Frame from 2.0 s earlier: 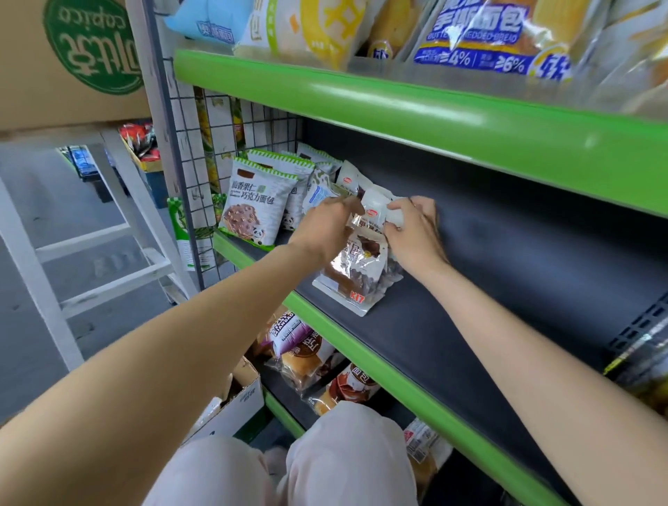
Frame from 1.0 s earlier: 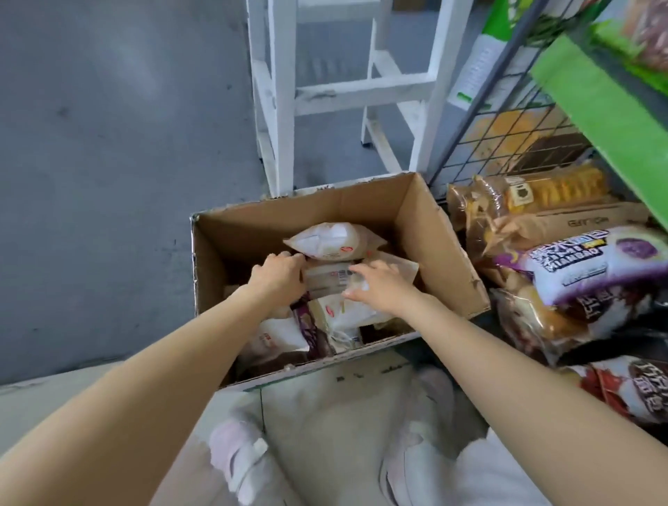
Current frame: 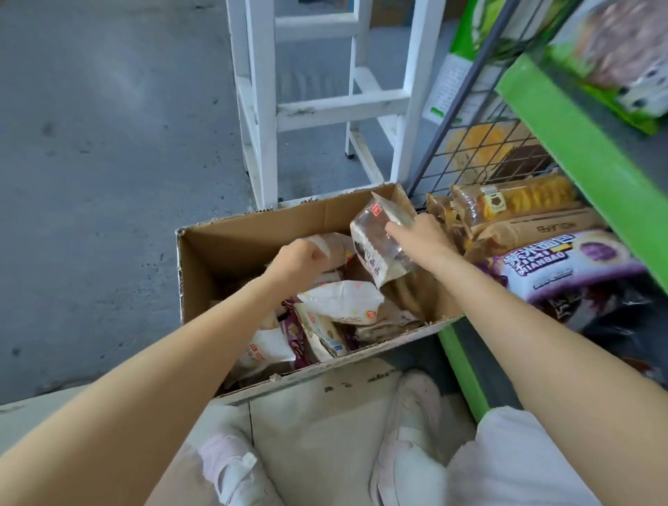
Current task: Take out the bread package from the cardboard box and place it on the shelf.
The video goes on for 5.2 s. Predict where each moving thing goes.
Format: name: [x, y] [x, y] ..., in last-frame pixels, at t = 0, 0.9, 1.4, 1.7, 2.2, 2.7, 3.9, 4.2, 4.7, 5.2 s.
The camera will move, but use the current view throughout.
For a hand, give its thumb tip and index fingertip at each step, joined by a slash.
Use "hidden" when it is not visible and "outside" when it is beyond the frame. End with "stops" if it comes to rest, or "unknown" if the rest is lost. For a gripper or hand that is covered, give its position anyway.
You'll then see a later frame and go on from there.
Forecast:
white chocolate bread packet: [380, 240] outside outside outside outside stops
white and blue bread packet: [342, 302] [342, 302] [342, 302] [342, 302] [342, 302] [342, 302] [381, 313] [400, 278] outside outside
white and blue bread packet: [322, 334] [322, 334] [322, 334] [322, 334] [322, 334] [322, 334] [327, 337] [338, 294] outside outside
white and yellow pineapple bread packet: hidden hidden hidden hidden hidden hidden [354, 268] [377, 310] stops
left hand: [319, 259]/[322, 264] outside outside outside outside [333, 279]/[329, 257] [310, 320]/[327, 314] [338, 259]/[339, 254] outside outside
right hand: [386, 223]/[405, 222] outside outside outside outside [380, 304]/[376, 261] [368, 289]/[377, 290] [390, 250]/[416, 264] outside outside

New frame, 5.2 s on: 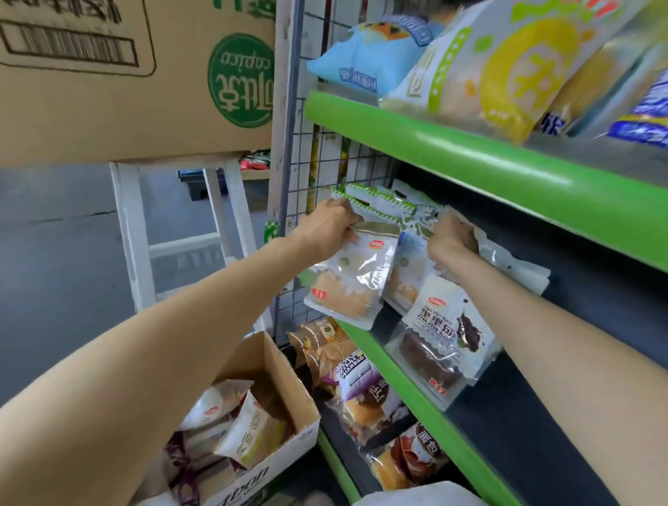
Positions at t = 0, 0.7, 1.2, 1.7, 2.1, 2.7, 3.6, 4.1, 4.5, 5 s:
white and blue bread packet: [410, 269] [408, 244] [408, 251] [412, 250] stops
white and blue bread packet: [353, 273] [387, 289] stops
white and yellow pineapple bread packet: [250, 433] [250, 433] [250, 433] [250, 433] [250, 433] [253, 421] [309, 383] [521, 383] [619, 419] [622, 358]
white and yellow pineapple bread packet: outside outside outside outside outside outside [211, 447] outside outside [570, 443]
left hand: [353, 231]/[355, 225] [385, 286]/[356, 250] [380, 289]/[359, 267] [321, 253]/[326, 253] [173, 362]/[175, 374] [162, 472]/[155, 459] [266, 357]/[273, 355] [488, 346]/[450, 358] [542, 354]/[526, 391] [573, 310]/[570, 347]
right hand: [436, 238]/[433, 233] [438, 248]/[434, 243] [440, 256]/[441, 250] [367, 249]/[357, 245] [232, 362]/[224, 363] [224, 459]/[221, 435] [274, 314]/[285, 331] [561, 348]/[547, 332] [557, 459]/[560, 419] [577, 346]/[634, 300]

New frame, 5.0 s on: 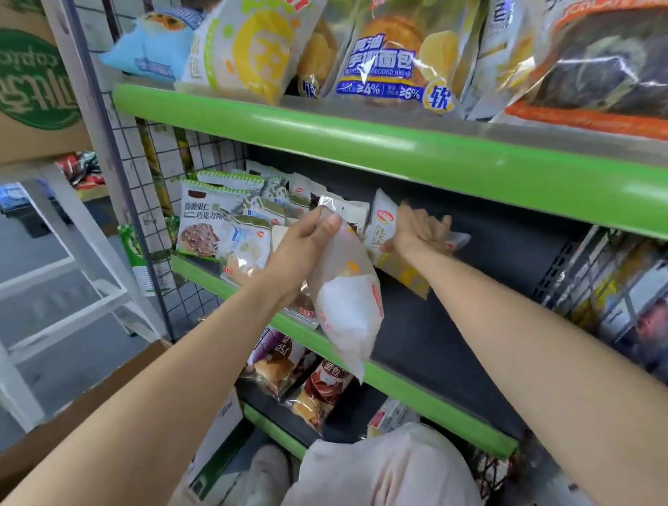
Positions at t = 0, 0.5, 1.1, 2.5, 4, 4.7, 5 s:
white and yellow pineapple bread packet: [409, 245] [408, 249] [423, 256] [409, 238] stops
white and yellow pineapple bread packet: [347, 292] [361, 283] [393, 274] [398, 277] [399, 270] stops
left hand: [340, 213]/[340, 236] [355, 219]/[352, 231] [377, 218]/[376, 220] [385, 277]/[409, 246] [149, 313]/[155, 319] [88, 491]/[58, 487] [104, 504]/[64, 491]
right hand: [380, 246]/[405, 205] [398, 245]/[399, 227] [406, 227]/[399, 242] [440, 205]/[421, 232] [205, 307]/[204, 317] [131, 453]/[115, 404] [117, 441]/[121, 406]

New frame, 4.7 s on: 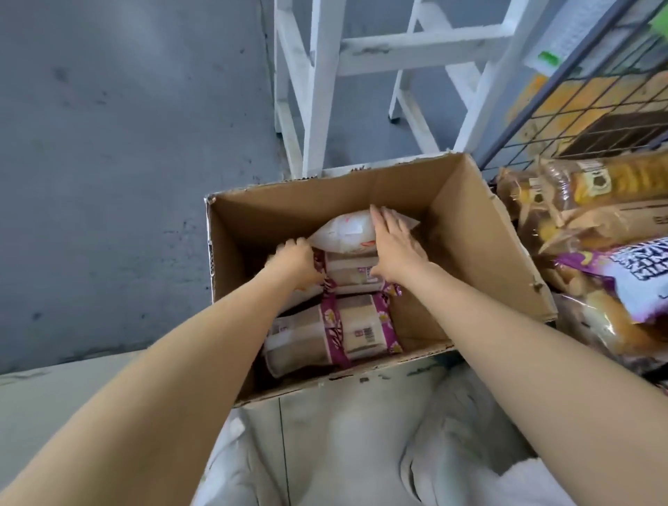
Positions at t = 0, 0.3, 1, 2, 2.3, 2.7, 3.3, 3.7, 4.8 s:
purple and white bread packet: [297, 287] [286, 275] hidden hidden hidden hidden hidden hidden hidden
left hand: [323, 277]/[300, 247] [324, 291]/[300, 251] unknown
right hand: [369, 272]/[377, 205] [359, 245]/[376, 208] unknown

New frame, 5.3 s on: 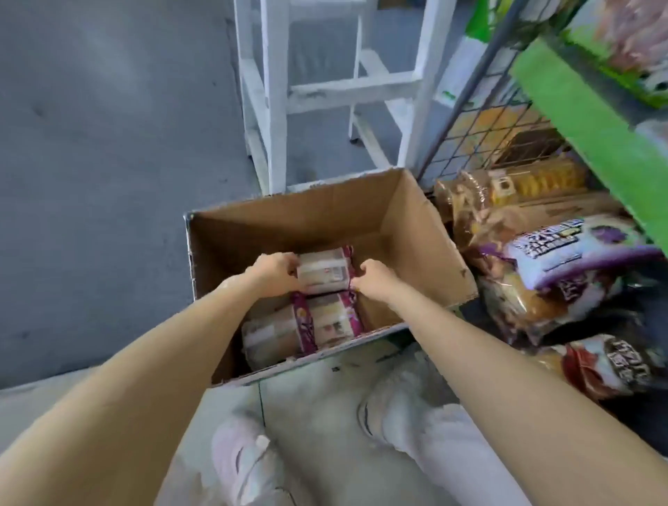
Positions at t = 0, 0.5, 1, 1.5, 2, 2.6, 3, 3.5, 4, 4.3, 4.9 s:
purple and white bread packet: [324, 271] [318, 267] [384, 220] hidden hidden hidden hidden hidden hidden hidden hidden
purple and white bread packet: [277, 336] [278, 330] [315, 282] hidden hidden hidden hidden hidden hidden hidden hidden
left hand: [310, 285]/[298, 263] [301, 336]/[298, 282] [348, 300]/[331, 202] unknown
right hand: [352, 281]/[362, 271] [346, 284]/[351, 284] [400, 196]/[423, 215] unknown

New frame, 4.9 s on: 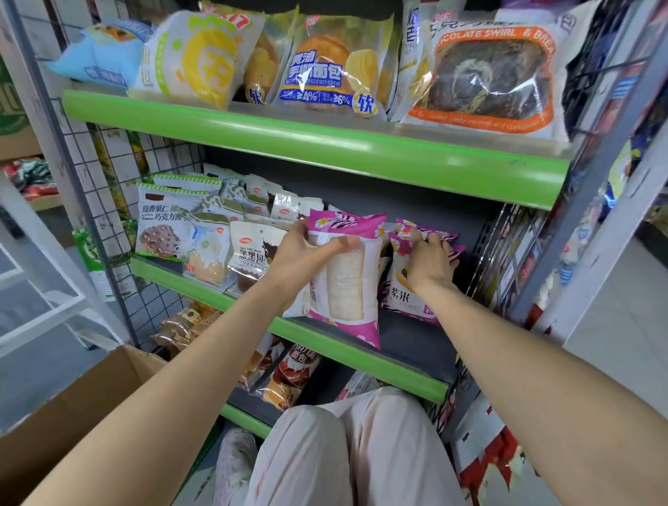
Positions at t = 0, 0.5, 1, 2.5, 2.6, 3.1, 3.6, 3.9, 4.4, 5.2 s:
purple and white bread packet: [417, 276] [431, 255] stops
purple and white bread packet: [344, 276] [340, 263] [412, 275] hidden hidden hidden hidden [382, 316] stops
purple and white bread packet: outside outside outside outside outside [98, 503] [60, 357] [128, 292] [355, 277] [421, 309]
left hand: [361, 239]/[331, 222] [321, 215]/[350, 239] [397, 255]/[384, 234] [17, 456]/[14, 466] [19, 485]/[14, 497] [79, 499]/outside [13, 372]/[20, 363] [129, 282]/[126, 274] [337, 280]/[332, 245] [386, 336]/[386, 271]
right hand: [416, 270]/[416, 230] [357, 223]/[332, 241] [408, 232]/[462, 217] [84, 428]/[83, 425] [87, 447]/[91, 438] [96, 493]/[117, 482] [99, 354]/[81, 379] [161, 279]/[153, 307] [360, 277]/[370, 256] [441, 331]/[451, 248]

